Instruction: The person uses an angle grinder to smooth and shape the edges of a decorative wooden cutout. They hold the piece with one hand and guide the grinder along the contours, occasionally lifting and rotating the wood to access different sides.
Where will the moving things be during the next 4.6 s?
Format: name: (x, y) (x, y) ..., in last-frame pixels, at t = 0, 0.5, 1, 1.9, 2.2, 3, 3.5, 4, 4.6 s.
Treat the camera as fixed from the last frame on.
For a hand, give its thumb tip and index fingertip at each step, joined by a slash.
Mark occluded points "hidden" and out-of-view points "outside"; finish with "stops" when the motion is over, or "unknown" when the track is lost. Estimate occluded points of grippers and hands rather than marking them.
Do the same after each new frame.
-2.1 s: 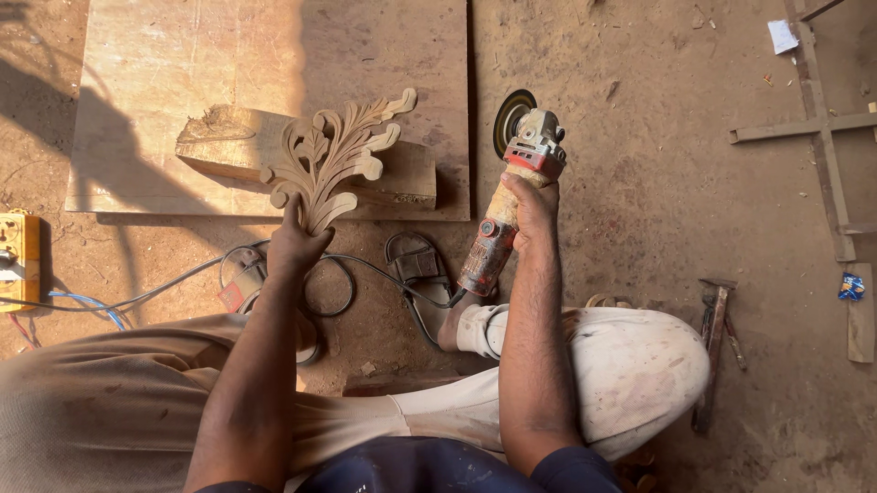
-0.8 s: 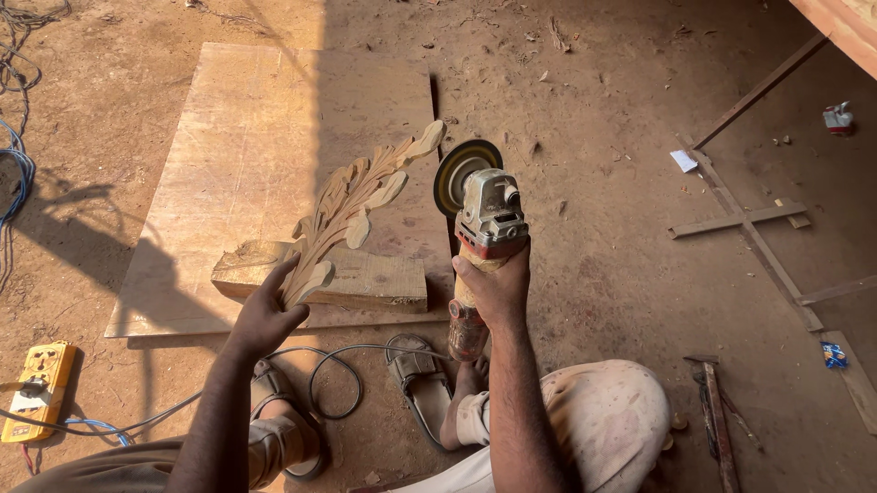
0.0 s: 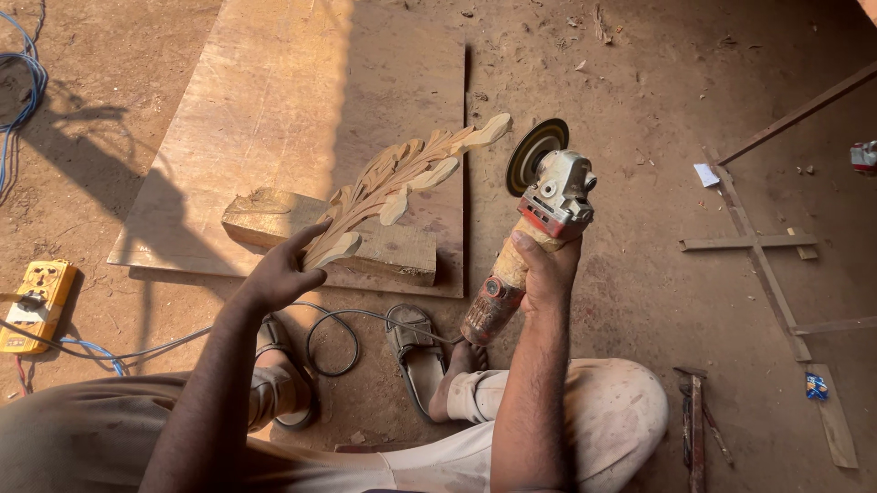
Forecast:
angle grinder: (537, 226) (536, 223) (541, 226) (543, 230) (537, 231) (557, 231) (544, 239) (524, 233) (431, 227)
carved decorative wooden cutout: (388, 188) (367, 132) (347, 129) (346, 159) (355, 198) (340, 258) (333, 273) (348, 159) (315, 165)
left hand: (317, 278)/(325, 223) (329, 241)/(331, 210) (331, 236)/(338, 237) (285, 217)/(306, 244) (303, 238)/(318, 266) (317, 281)/(272, 265) (328, 226)/(311, 217) (327, 168)/(323, 160) (301, 182)/(289, 172)
right hand: (516, 236)/(551, 200) (516, 235)/(557, 196) (522, 234)/(560, 197) (531, 234)/(556, 206) (523, 234)/(548, 204) (547, 231)/(571, 207) (534, 239)/(559, 217) (505, 239)/(528, 205) (412, 263)/(454, 228)

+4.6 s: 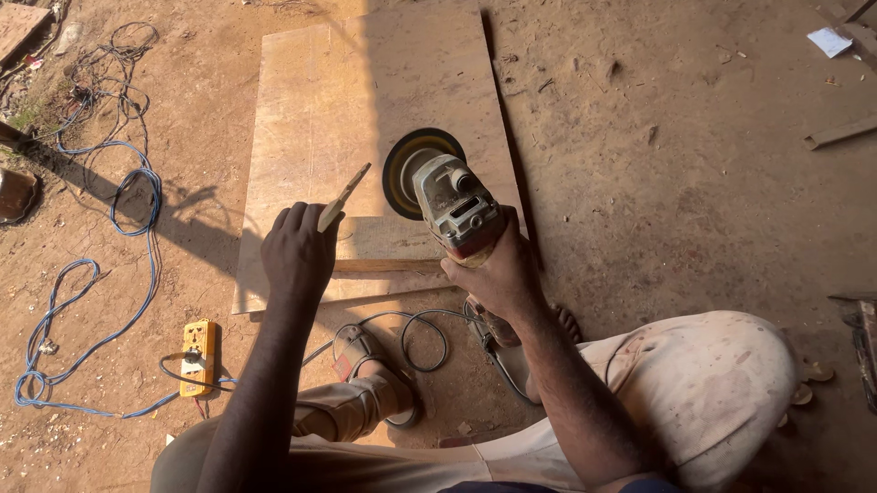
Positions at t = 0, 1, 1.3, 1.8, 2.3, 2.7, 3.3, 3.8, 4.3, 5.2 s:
angle grinder: (459, 222) (441, 235) (438, 238) (437, 238) (454, 230) (442, 236) (450, 233) (440, 236) (461, 231) (469, 240)
carved decorative wooden cutout: (344, 196) (364, 235) (375, 237) (380, 237) (375, 254) (371, 242) (367, 235) (368, 236) (369, 227) (357, 221)
left hand: (337, 215)/(325, 209) (351, 246)/(349, 236) (365, 248)/(361, 243) (366, 245)/(365, 240) (367, 243)/(355, 220) (361, 245)/(360, 239) (355, 248)/(355, 240) (352, 248)/(359, 238) (361, 243)/(353, 239) (347, 254)/(342, 246)
right hand: (448, 263)/(484, 215) (435, 271)/(465, 231) (434, 274)/(463, 233) (435, 275)/(466, 233) (448, 269)/(476, 229) (437, 276)/(470, 233) (443, 273)/(477, 230) (434, 276)/(466, 235) (450, 270)/(478, 228) (456, 267)/(468, 221)

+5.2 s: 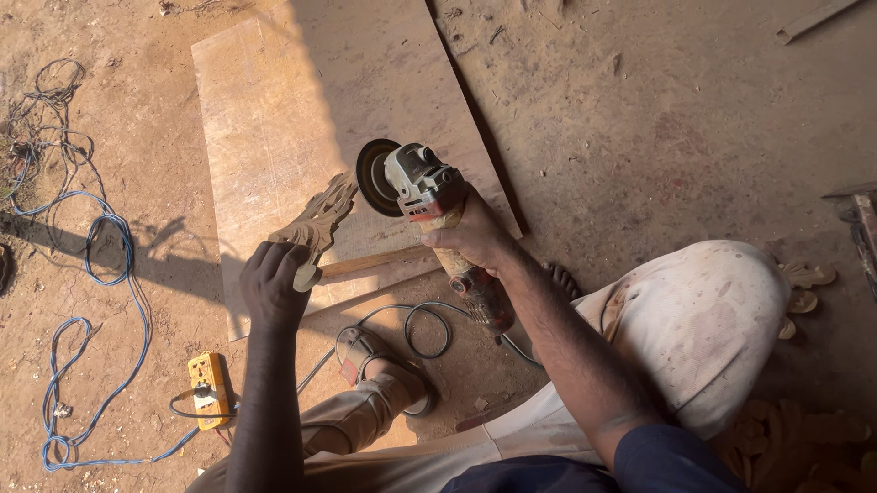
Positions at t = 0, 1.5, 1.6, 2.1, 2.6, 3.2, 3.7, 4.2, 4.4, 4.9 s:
angle grinder: (436, 212) (509, 187) (512, 191) (508, 194) (476, 190) (421, 212) (436, 205) (424, 208) (444, 197) (431, 197)
carved decorative wooden cutout: (317, 223) (379, 250) (376, 250) (385, 252) (323, 225) (287, 233) (289, 225) (281, 225) (291, 226) (300, 241)
left hand: (317, 259)/(307, 253) (380, 250)/(351, 198) (376, 242)/(347, 183) (386, 242)/(379, 199) (297, 247)/(289, 255) (287, 260)/(281, 266) (284, 264)/(279, 263) (290, 266)/(281, 262) (283, 265)/(279, 264) (298, 271)/(296, 275)
right hand: (428, 244)/(431, 192) (495, 195)/(501, 166) (496, 199)/(507, 169) (490, 201)/(496, 173) (460, 208)/(460, 174) (413, 249)/(430, 193) (425, 240)/(432, 190) (418, 248)/(428, 191) (431, 233)/(446, 181) (424, 236)/(452, 186)

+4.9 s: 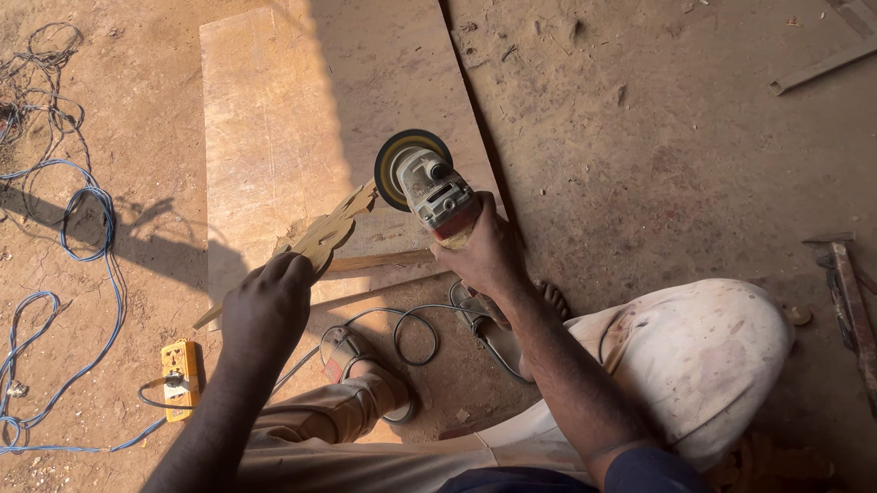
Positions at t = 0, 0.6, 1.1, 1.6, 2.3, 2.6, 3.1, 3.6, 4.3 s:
angle grinder: (447, 212) (448, 214) (446, 212) (467, 205) (483, 192) (482, 190) (481, 209) (464, 245) (456, 250)
carved decorative wooden cutout: (318, 241) (329, 242) (334, 238) (319, 233) (325, 226) (332, 231) (355, 249) (350, 259) (297, 291)
left hand: (309, 271)/(306, 275) (320, 273)/(317, 277) (315, 275)/(313, 276) (292, 275)/(290, 280) (285, 274)/(285, 276) (295, 280)/(296, 277) (340, 256)/(332, 262) (354, 261)/(354, 256) (373, 254)/(365, 252)
right hand: (437, 249)/(468, 204) (443, 248)/(475, 203) (440, 247)/(473, 204) (459, 241)/(487, 195) (465, 231)/(505, 184) (469, 229)/(506, 185) (471, 241)/(511, 194) (460, 269)/(485, 230) (452, 277)/(480, 233)

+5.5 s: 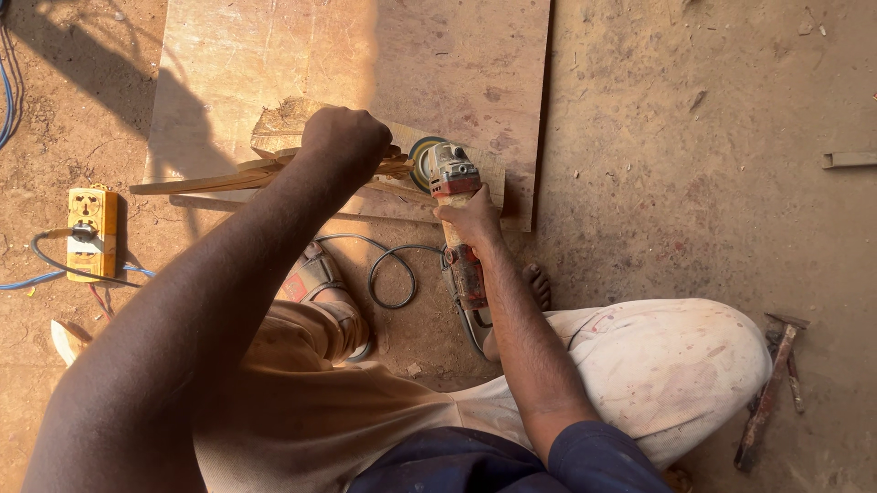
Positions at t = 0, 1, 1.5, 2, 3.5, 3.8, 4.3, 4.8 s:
angle grinder: (456, 199) (456, 193) (490, 199) (496, 192) (492, 190) (500, 187) (484, 190) (490, 188)
carved decorative wooden cutout: (278, 168) (275, 171) (290, 173) (347, 168) (331, 172) (324, 159) (299, 152) (311, 130)
left hand: (368, 161)/(358, 155) (363, 167)/(359, 159) (373, 165)/(372, 157) (427, 189)/(435, 160) (433, 169)/(437, 163) (417, 162)/(421, 154) (403, 143)/(390, 140) (396, 125)/(399, 126)
right hand: (438, 213)/(468, 191) (441, 217)/(484, 186) (469, 218)/(507, 185) (478, 223)/(520, 188) (484, 226)/(518, 194) (486, 223)/(529, 190) (471, 221)/(517, 182) (475, 214)/(507, 181)

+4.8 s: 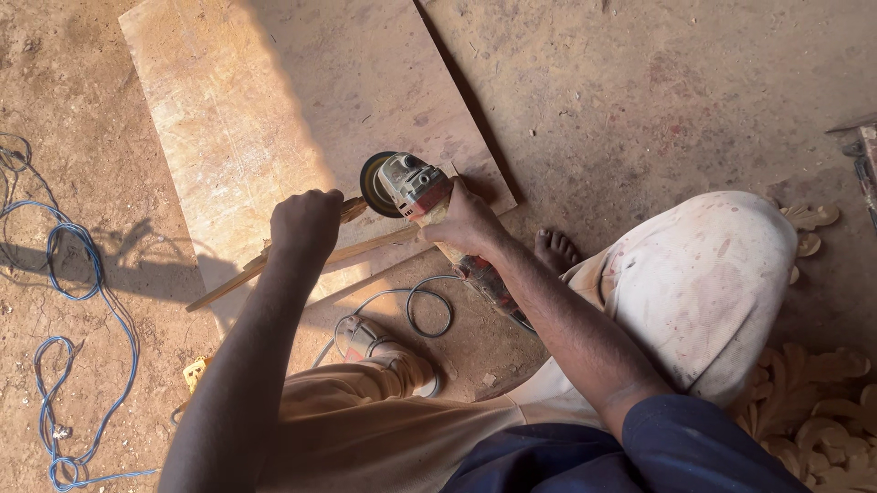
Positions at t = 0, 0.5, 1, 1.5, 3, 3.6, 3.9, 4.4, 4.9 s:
angle grinder: (430, 208) (443, 181) (432, 172) (449, 177) (411, 215) (411, 222) (416, 221) (410, 221) (406, 214)
carved decorative wooden cutout: (267, 256) (314, 154) (312, 151) (282, 119) (253, 115) (252, 124) (245, 118) (246, 130) (257, 131)
left hand: (326, 211)/(331, 210) (301, 179)/(294, 187) (309, 175)/(300, 180) (268, 173)/(263, 167) (251, 176)/(243, 174) (256, 177)/(249, 181) (243, 180)/(239, 185) (256, 181)/(248, 179) (267, 180)/(257, 176)
right hand: (427, 238)/(445, 193) (434, 211)/(442, 155) (418, 211)/(439, 146) (430, 205)/(444, 145) (399, 247)/(393, 179) (400, 250)/(384, 200) (412, 242)/(399, 201) (402, 248)/(385, 203) (396, 245)/(385, 184)

